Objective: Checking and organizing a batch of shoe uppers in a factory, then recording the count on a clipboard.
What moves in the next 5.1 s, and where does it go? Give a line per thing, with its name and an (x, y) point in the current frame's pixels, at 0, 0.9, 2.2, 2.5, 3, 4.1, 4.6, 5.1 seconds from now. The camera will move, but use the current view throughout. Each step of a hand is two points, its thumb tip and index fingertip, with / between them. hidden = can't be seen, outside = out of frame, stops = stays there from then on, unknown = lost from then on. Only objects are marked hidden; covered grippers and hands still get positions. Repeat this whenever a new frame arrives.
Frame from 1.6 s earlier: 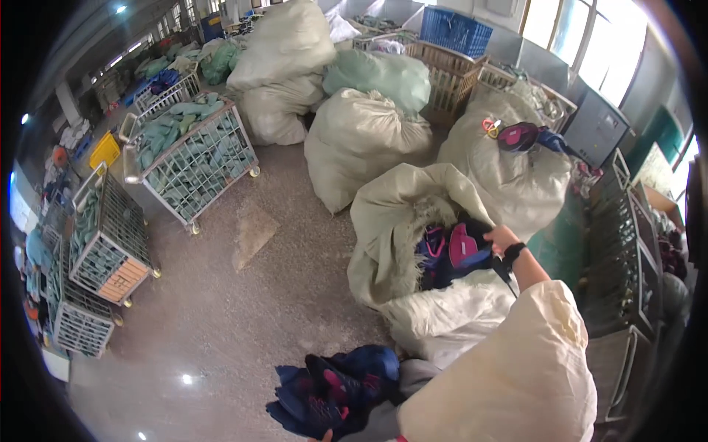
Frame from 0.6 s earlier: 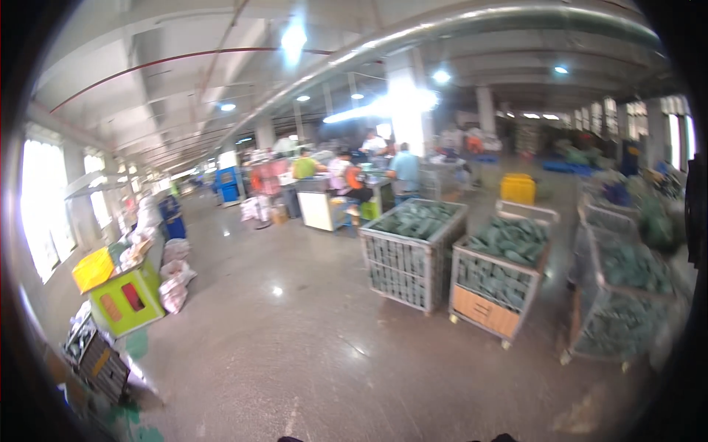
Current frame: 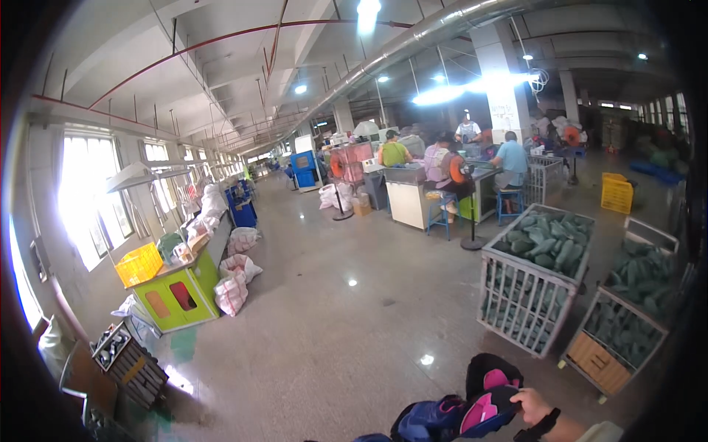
bundle of navy and pink shoe uppers: (373, 439) (378, 266) (492, 173) (514, 171) (543, 163) (587, 153) (600, 153) (609, 136)
bundle of navy and pink shoe uppers: (465, 407) (439, 269) (514, 202) (530, 197) hidden (608, 194) (618, 191) (622, 181)
left hand: outside (354, 302)/(352, 299) (496, 201)/(494, 203) (511, 196)/(512, 197) (544, 189)/(544, 191) (585, 169)/(583, 170) (596, 165)/(595, 165) (609, 147)/(609, 148)
right hand: (512, 405)/(508, 403) (449, 264)/(447, 267) (512, 196)/(513, 196) (528, 193)/(529, 193) (550, 203)/(550, 205) (613, 197)/(612, 197) (624, 191)/(624, 192) (628, 182)/(626, 182)

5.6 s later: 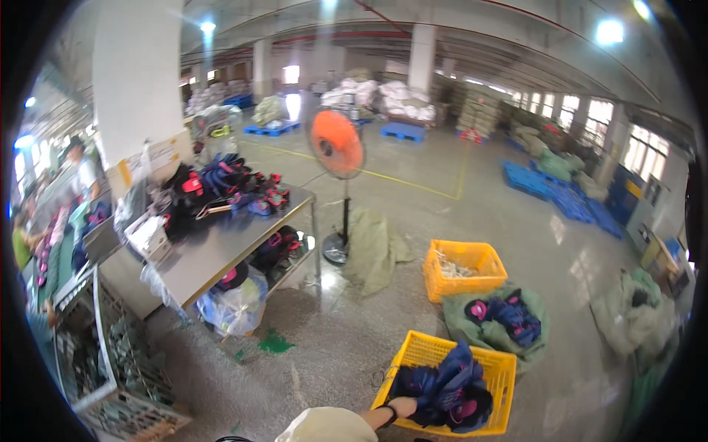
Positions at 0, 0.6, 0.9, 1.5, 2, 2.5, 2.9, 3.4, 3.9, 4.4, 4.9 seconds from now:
bundle of navy and pink shoe uppers: (445, 392) (390, 396) hidden hidden hidden hidden hidden hidden hidden hidden hidden
bundle of navy and pink shoe uppers: outside (434, 379) (345, 293) (200, 213) (196, 216) (166, 191) stops
red pen: hidden hidden hidden (138, 225) (138, 225) (138, 225) (138, 225) (136, 227) (135, 222) (152, 208) (154, 210)
left hand: (414, 411)/(412, 410) outside outside (182, 400)/(183, 401) (128, 318)/(130, 319) (134, 277)/(135, 272) (140, 262)/(143, 254) (148, 254)/(149, 246) (146, 251)/(147, 246) (150, 243)/(148, 234) (150, 242)/(151, 231)
right hand: (487, 433)/(480, 436) (458, 386)/(453, 376) (393, 208)/(389, 216) (208, 217)/(207, 215) (177, 246)/(177, 244) (158, 223)/(162, 226) (155, 221)/(155, 222) (152, 229)/(151, 228) (150, 225)/(148, 221) (157, 224)/(158, 226) (158, 227)/(158, 226)

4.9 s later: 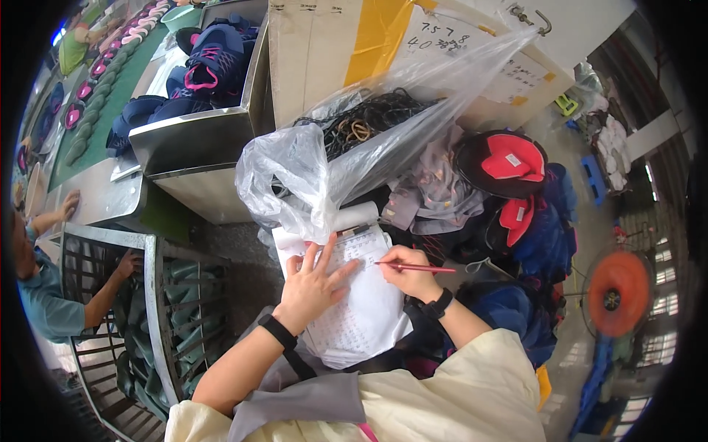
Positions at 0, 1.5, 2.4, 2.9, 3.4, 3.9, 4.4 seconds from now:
left hand: (342, 291)/(355, 263) (342, 297)/(360, 273) stops

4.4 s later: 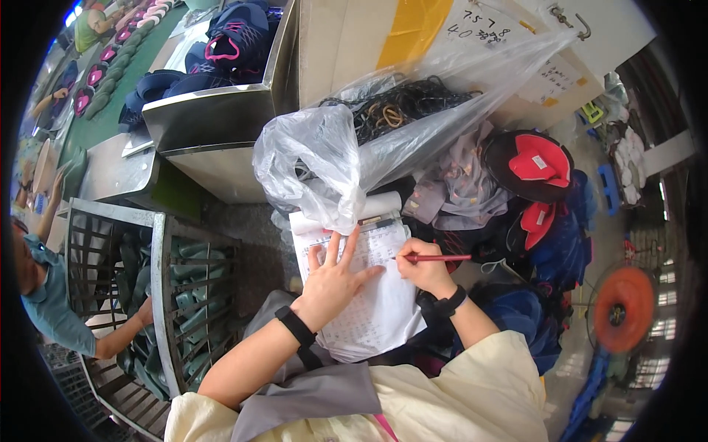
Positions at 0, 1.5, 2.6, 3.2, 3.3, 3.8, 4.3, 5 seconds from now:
red pen: (433, 257) (360, 269) (344, 242) (351, 260) stops
left hand: (359, 286)/(378, 267) (308, 340)/(299, 338) (245, 349)/(233, 345) outside unknown
right hand: (398, 259)/(404, 263) (394, 252)/(394, 251) (380, 236)/(375, 227) (372, 286)/(370, 259) (372, 285)/(371, 262) (382, 284)/(382, 259) (399, 279)/(396, 254) (392, 307)/(383, 287)

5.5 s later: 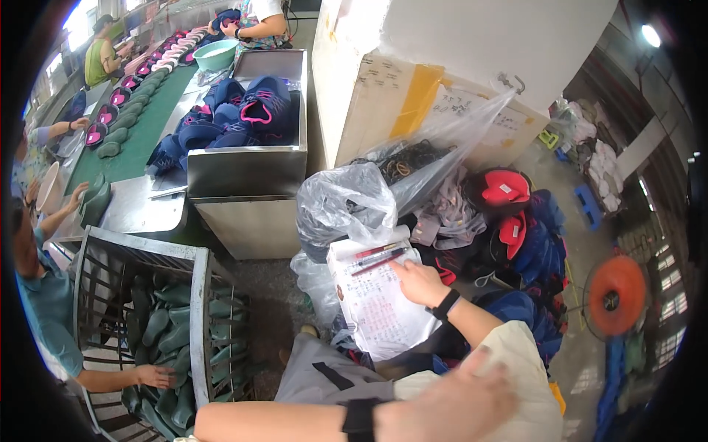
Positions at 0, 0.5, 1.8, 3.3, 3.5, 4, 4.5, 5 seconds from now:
bundle of navy and pink shoe uppers: (517, 320) (517, 320) (517, 320) (517, 320) (511, 384) (503, 374) (491, 360) (487, 379)
left hand: (491, 429)/(515, 409) (288, 389)/(293, 373) (303, 381)/(308, 362) outside/(428, 423) (413, 441)/(424, 418) (461, 435)/(481, 417) (464, 418)/(481, 397) (428, 441)/(445, 424)
right hand: (404, 280)/(396, 266) (405, 268)/(399, 252) (396, 282)/(398, 261) (517, 412)/(531, 404) (494, 403)/(502, 396) (503, 409)/(518, 396) (534, 382)/(542, 368) (508, 412)/(510, 399)

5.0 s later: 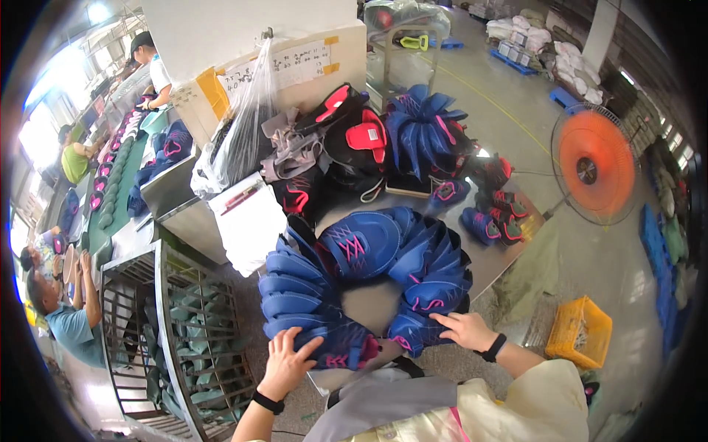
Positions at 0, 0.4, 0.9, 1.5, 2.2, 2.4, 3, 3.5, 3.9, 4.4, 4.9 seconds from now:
bundle of navy and pink shoe uppers: (363, 287) (365, 280) (359, 280) (374, 272) (382, 263) (380, 267) (372, 269) stops
left hand: (314, 366)/(320, 342) (393, 317)/(397, 293) (367, 255)/(361, 253) (330, 285)/(332, 280) (374, 282)/(368, 272) (398, 279)/(395, 273) (346, 275)/(351, 276) (373, 296)/(372, 292) (392, 276)/(378, 275) (377, 259)/(365, 264) (405, 252)/(391, 245)
right hand: (444, 336)/(433, 316) (425, 239)/(424, 228) (386, 248)/(380, 228) (431, 278)/(424, 263) (431, 280)/(425, 265) (428, 283)/(423, 274) (436, 286)/(419, 277) (425, 289)/(406, 280) (431, 272)/(434, 232) (445, 256)/(446, 234) (435, 276)/(430, 252)

